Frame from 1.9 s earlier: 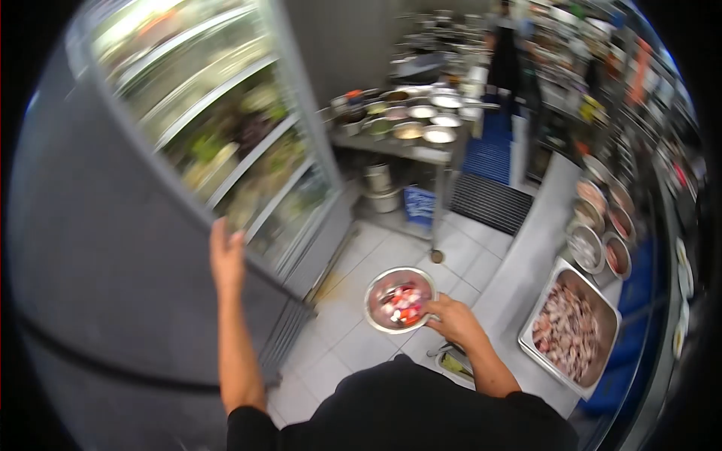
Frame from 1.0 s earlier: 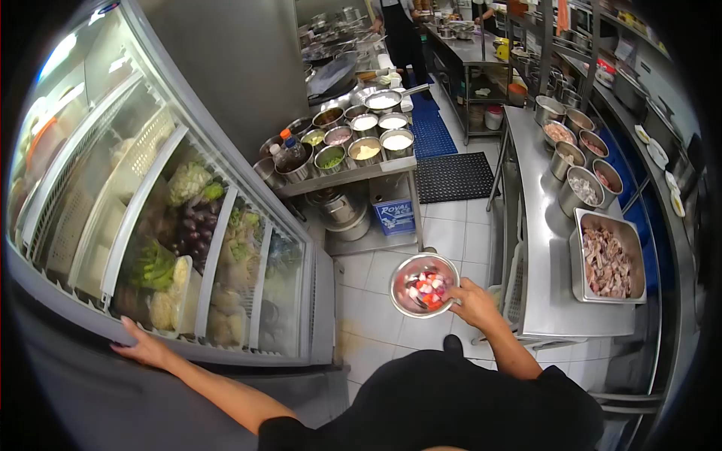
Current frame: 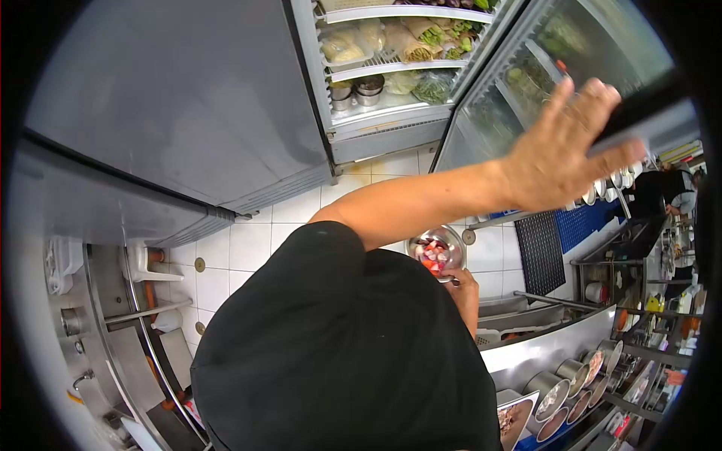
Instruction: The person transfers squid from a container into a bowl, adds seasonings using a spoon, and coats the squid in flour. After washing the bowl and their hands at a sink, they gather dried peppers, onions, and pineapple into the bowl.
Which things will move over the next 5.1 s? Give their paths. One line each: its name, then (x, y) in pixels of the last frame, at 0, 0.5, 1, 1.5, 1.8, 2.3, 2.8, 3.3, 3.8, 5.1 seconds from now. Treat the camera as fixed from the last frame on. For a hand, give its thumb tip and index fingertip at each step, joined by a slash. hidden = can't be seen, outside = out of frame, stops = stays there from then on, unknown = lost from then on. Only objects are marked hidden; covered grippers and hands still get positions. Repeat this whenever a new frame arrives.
small steel bowl with chopped vegetables: (437, 251) (431, 236) (443, 189) (427, 169) (428, 166) (430, 164) (435, 169) (436, 181) (466, 205) (490, 339)
glass refrigerator door: (541, 96) (551, 156) (593, 141) (593, 141) (593, 141) (593, 141) (593, 141) (593, 141) (593, 141) (623, 111)
handful of yellow pineapple chunks: hidden hidden hidden hidden hidden hidden hidden (394, 114) (471, 201) (495, 342)
left hand: (596, 170)/(641, 147) (533, 174)/(543, 130) (344, 88)/(337, 86) (342, 85)/(336, 85) (341, 85)/(336, 85) (341, 85)/(336, 86) (336, 87)/(331, 87) (401, 103)/(403, 101) (500, 180)/(502, 183) (631, 232)/(632, 228)
right hand: (445, 281)/(446, 271) (437, 256)/(439, 246) (446, 216)/(449, 207) (433, 193)/(435, 185) (433, 188)/(434, 182) (435, 185)/(436, 180) (437, 192)/(440, 185) (440, 210)/(444, 199) (463, 245)/(469, 229) (458, 355)/(472, 355)

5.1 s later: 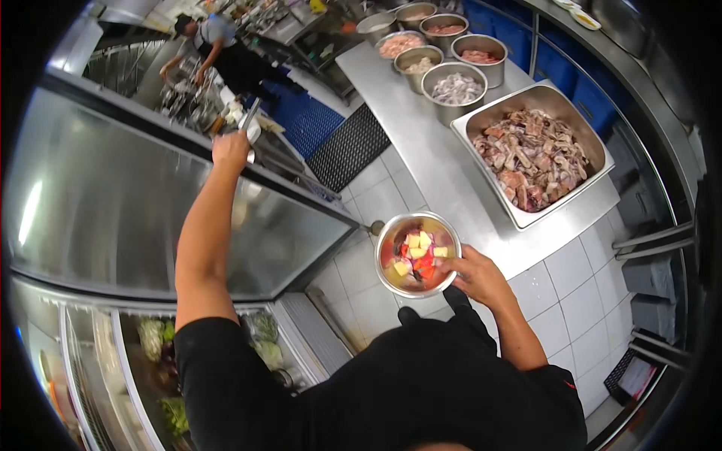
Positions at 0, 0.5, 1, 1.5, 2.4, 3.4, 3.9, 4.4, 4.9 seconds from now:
small steel bowl with chopped vegetables: (417, 255) (415, 264) (399, 333) (459, 354) (647, 288) (643, 323) (695, 272) hidden hidden
glass refrigerator door: (164, 209) (164, 272) (182, 387) (181, 386) hidden outside (222, 445) stops
handful of yellow pineapple chunks: (417, 246) (416, 256) (397, 329) (458, 349) (647, 288) (642, 318) (697, 263) hidden hidden
left hand: (241, 140)/(239, 139) (257, 234)/(250, 233) (223, 431)/(211, 426) (204, 435)/(197, 432) unknown
right hand: (450, 280)/(442, 268) (453, 283)/(441, 271) (436, 346)/(426, 339) (491, 370)/(484, 364) (649, 325)/(652, 318) (658, 332)/(660, 328) unknown

